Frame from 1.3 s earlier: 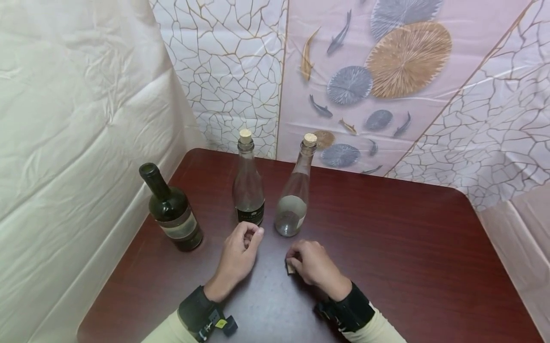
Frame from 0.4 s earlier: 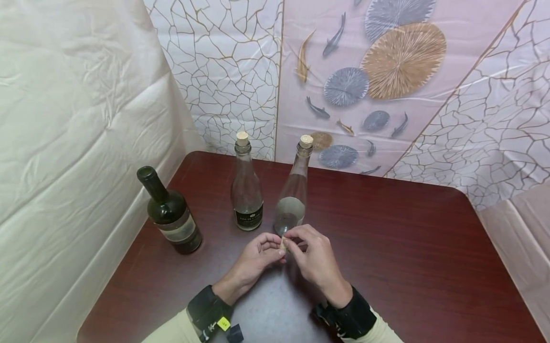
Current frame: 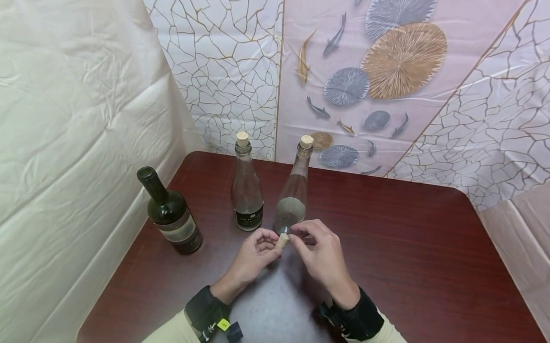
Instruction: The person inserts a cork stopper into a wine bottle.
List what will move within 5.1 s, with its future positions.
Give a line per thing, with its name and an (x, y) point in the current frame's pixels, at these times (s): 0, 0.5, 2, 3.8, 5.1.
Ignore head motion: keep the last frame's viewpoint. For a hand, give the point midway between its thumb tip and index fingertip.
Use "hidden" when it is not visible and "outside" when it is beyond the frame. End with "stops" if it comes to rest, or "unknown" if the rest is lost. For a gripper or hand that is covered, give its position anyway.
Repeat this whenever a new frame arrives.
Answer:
dark green wine bottle: (173, 217) (173, 217) (173, 217) (195, 221) (234, 232)
left hand: (285, 244) (281, 241) (171, 194) (195, 192) (239, 205)

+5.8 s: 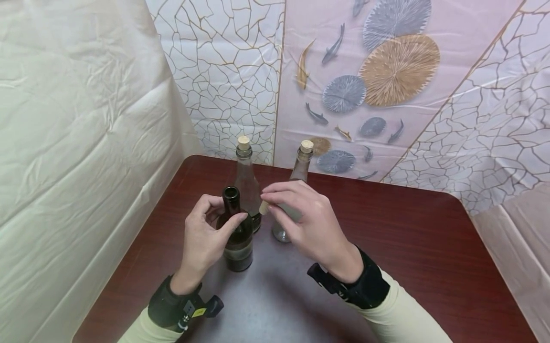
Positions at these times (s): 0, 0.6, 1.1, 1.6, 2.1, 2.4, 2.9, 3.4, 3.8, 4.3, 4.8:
beige cork stopper: (264, 207) (243, 190) (231, 187) (226, 190) (226, 190) (226, 192) (226, 192) (228, 184) (229, 188) stops
right hand: (270, 202) (246, 185) (234, 180) (227, 182) (230, 184) (230, 186) (229, 186) (226, 183) (232, 179) (239, 184) (244, 176)

